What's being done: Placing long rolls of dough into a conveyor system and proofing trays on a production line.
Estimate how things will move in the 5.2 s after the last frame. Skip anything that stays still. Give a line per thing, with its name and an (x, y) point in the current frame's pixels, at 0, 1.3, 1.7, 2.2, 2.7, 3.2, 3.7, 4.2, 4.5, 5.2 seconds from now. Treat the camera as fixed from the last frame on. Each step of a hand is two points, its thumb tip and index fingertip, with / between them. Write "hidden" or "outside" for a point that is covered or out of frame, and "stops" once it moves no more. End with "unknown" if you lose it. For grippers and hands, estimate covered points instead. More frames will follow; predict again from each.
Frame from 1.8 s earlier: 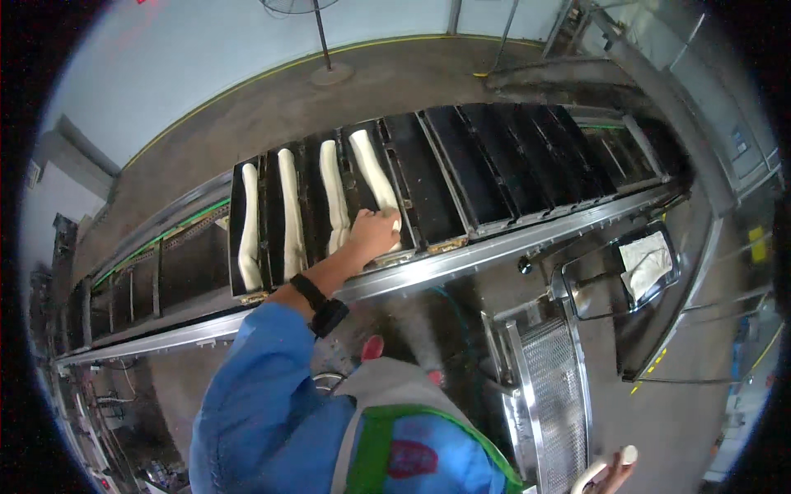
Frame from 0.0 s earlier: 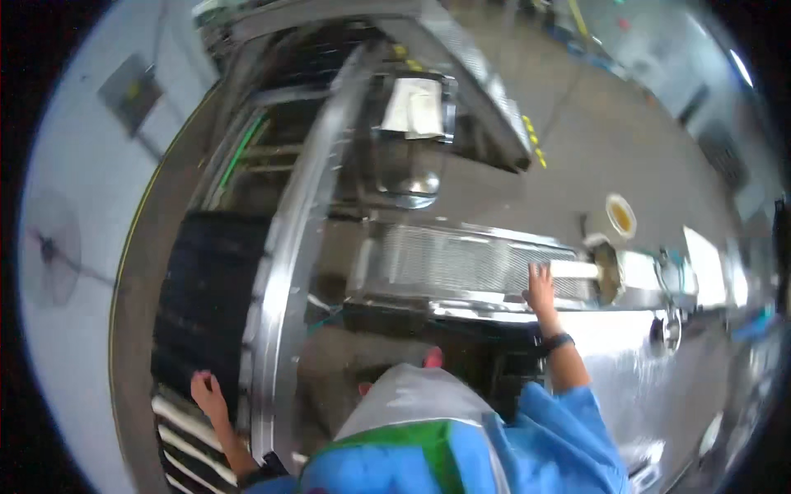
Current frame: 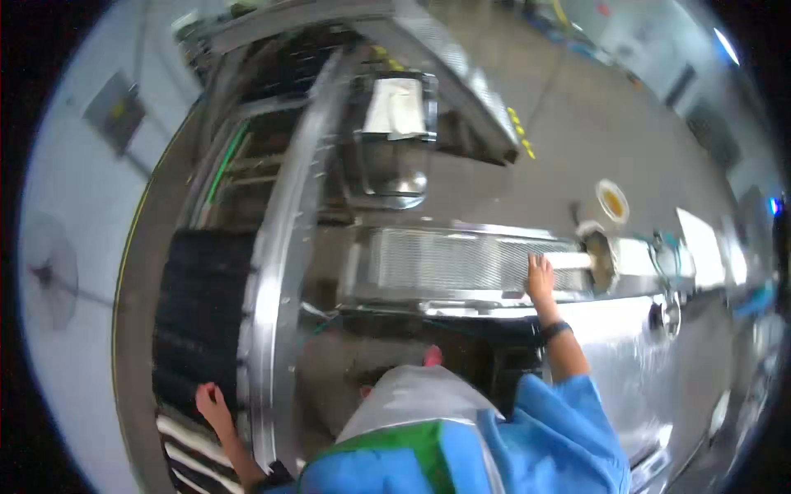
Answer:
long dough roll: (566, 261) (552, 455) (618, 407) (617, 361) (602, 389) (599, 391) (578, 379) (532, 355) (255, 301) (213, 355)
long dough roll: hidden hidden (551, 267) (551, 267) (551, 267) (528, 267) (537, 281) (309, 284) (192, 347) (212, 377)
left hand: (217, 390)/(211, 388) (379, 258)/(380, 252) (368, 278)/(367, 270) (404, 282)/(407, 275) (496, 281)/(504, 266) (517, 273)/(520, 264) (523, 290)/(520, 293) (281, 321)/(268, 271) (211, 362)/(209, 351) (229, 375)/(207, 370)
right hand: (525, 277)/(530, 251) (600, 456)/(605, 467) (630, 381)/(643, 374) (581, 337)/(584, 328) (557, 428)/(556, 436) (569, 418)/(587, 414) (597, 383)/(611, 372) (542, 338)/(543, 308) (298, 322)/(287, 280) (242, 367)/(234, 351)

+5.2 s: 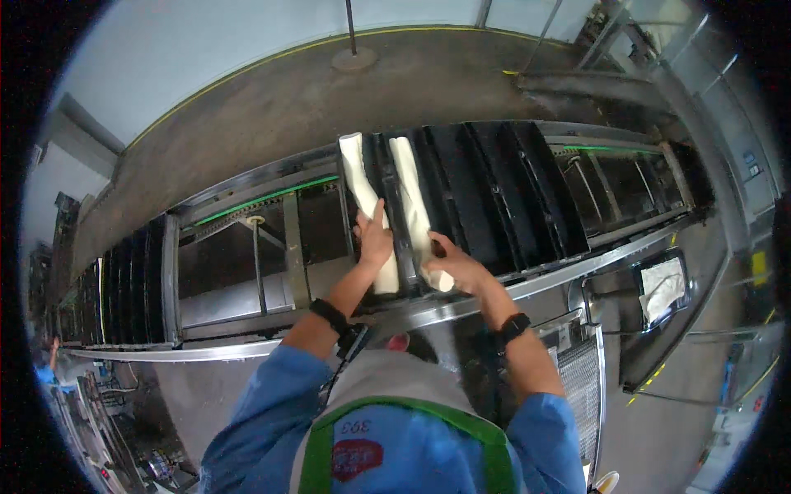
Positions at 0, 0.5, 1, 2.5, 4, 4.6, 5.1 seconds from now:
long dough roll: (414, 212) (414, 201) (433, 201) stops
long dough roll: (370, 207) (373, 221) (378, 218) (368, 207) hidden (484, 214) (484, 214)
long dough roll: hidden (572, 475) (572, 475) (478, 181) (511, 191) stops
long dough roll: hidden hidden hidden hidden (659, 459) (545, 194) (545, 194)
left hand: (385, 232)/(380, 201) (392, 259)/(384, 231) (401, 240)/(392, 213) (384, 244)/(382, 223) unknown
right hand: (425, 265)/(427, 238) (431, 268)/(421, 235) (529, 372)/(544, 352) (490, 250)/(496, 225) (693, 485)/(703, 480) (586, 357)/(607, 339) (587, 462)/(603, 452)

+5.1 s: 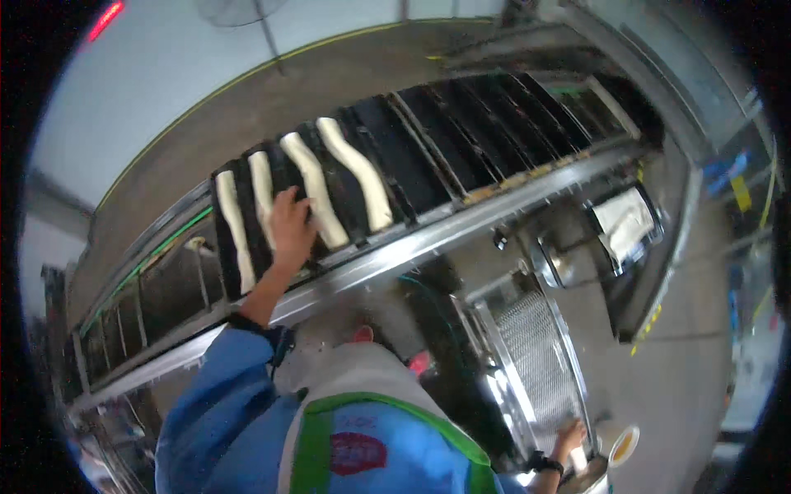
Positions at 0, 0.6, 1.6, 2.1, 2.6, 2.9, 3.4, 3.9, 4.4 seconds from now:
long dough roll: (362, 170) (362, 170) (373, 154) (406, 146) stops
long dough roll: (577, 454) (605, 259) (381, 147) stops
long dough roll: hidden hidden hidden hidden (691, 320) (691, 320) (655, 325) (653, 305) (664, 160)
left hand: (310, 221)/(308, 201) (365, 207)/(362, 189) (436, 183)/(432, 176) (464, 173)/(458, 163) (529, 173)/(531, 162) (529, 179)/(532, 169) (549, 194)/(550, 184) (559, 192)/(560, 183) (529, 174)/(529, 165)
right hand: (560, 431)/(579, 419) (694, 334)/(703, 327) (508, 225)/(503, 204) (577, 220)/(570, 213) (619, 291)/(623, 280) (626, 320)/(638, 311) (648, 363)/(651, 360) (656, 347)/(662, 340) (671, 173)/(668, 171)

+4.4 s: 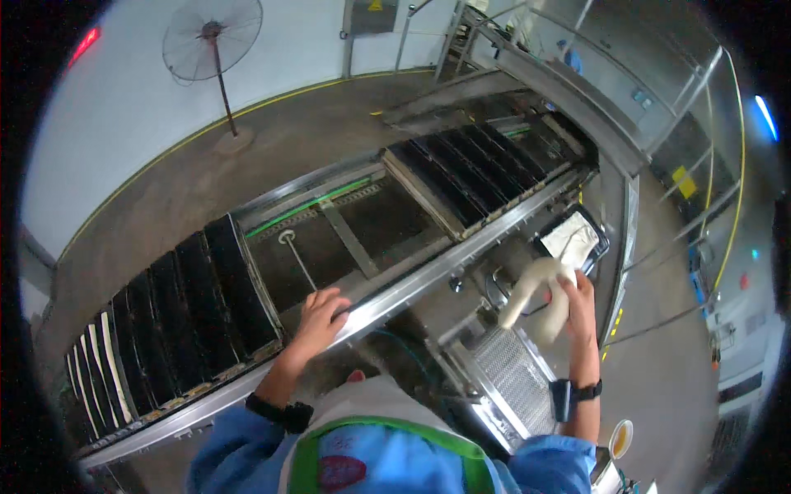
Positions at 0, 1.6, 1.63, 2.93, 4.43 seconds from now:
long dough roll: (539, 279) (351, 221) (350, 221) (254, 290) (254, 290)
long dough roll: hidden (586, 402) (593, 392) (389, 214) (284, 273)
left hand: (345, 317)/(346, 305) (369, 259)/(366, 240) (370, 259)/(367, 240) (394, 256)/(403, 240) (313, 258)/(301, 246)
right hand: (562, 278)/(560, 271) (611, 377)/(620, 367) (622, 374)/(632, 364) (552, 441)/(561, 428) (527, 380)/(537, 361)

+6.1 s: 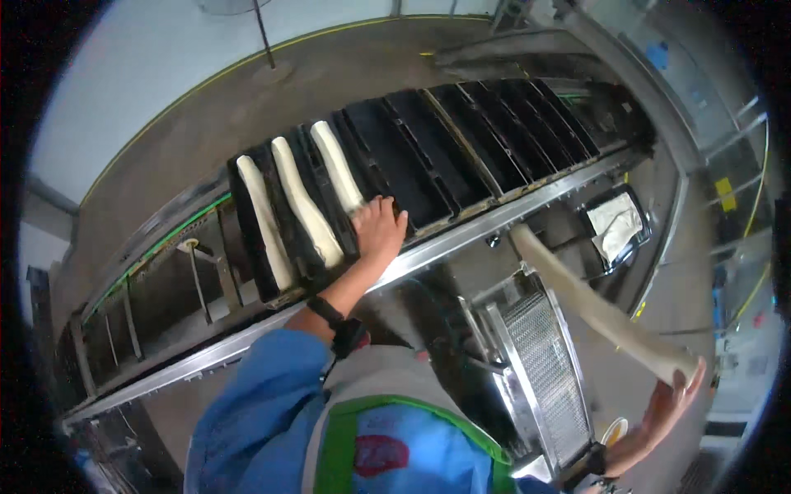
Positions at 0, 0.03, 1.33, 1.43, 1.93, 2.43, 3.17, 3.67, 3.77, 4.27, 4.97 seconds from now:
long dough roll: (341, 175) (339, 176) (272, 189) stops
long dough roll: (599, 311) (591, 293) (374, 175) (374, 175) (324, 183) (259, 223) (188, 283) stops
long dough roll: hidden hidden hidden (583, 451) (597, 445) (140, 485) (198, 245) (117, 344) stops
left hand: (403, 215)/(389, 202) (402, 213)/(386, 198) (379, 217)/(372, 195) (369, 224)/(361, 203) (351, 219)/(351, 210) (271, 250)/(273, 236) (313, 264)/(312, 244) (323, 273)/(317, 260) (321, 271)/(315, 258) (297, 281)/(289, 259) (376, 240)/(382, 217)
right hand: (677, 373)/(692, 357) (676, 361)/(692, 341) (562, 445)/(572, 436) (570, 437)/(578, 433) (620, 438)/(628, 432) (501, 328)/(538, 291) (466, 345)/(470, 331) (412, 264)/(410, 257) (398, 253)/(396, 246) (399, 232)/(395, 225) (532, 319)/(542, 297)

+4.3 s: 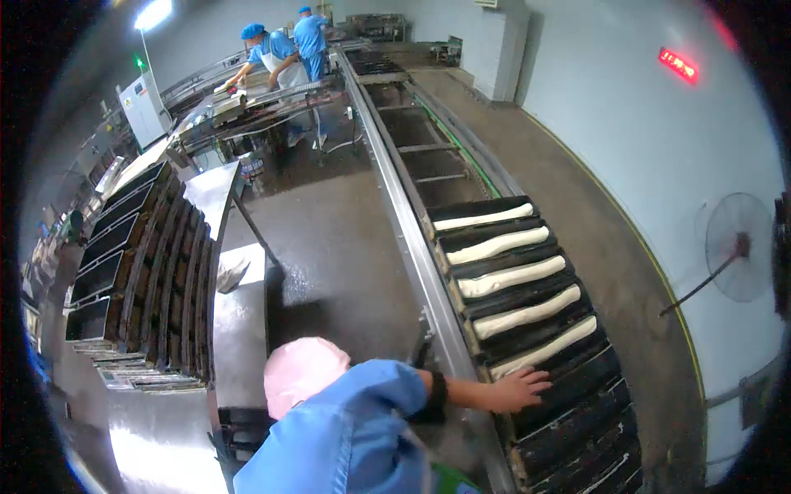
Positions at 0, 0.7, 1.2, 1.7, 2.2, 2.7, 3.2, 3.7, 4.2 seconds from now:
left hand: (519, 409)/(537, 403) (555, 475)/(570, 478) outside outside outside outside outside outside outside
right hand: (538, 482)/(543, 477) outside outside outside outside unknown

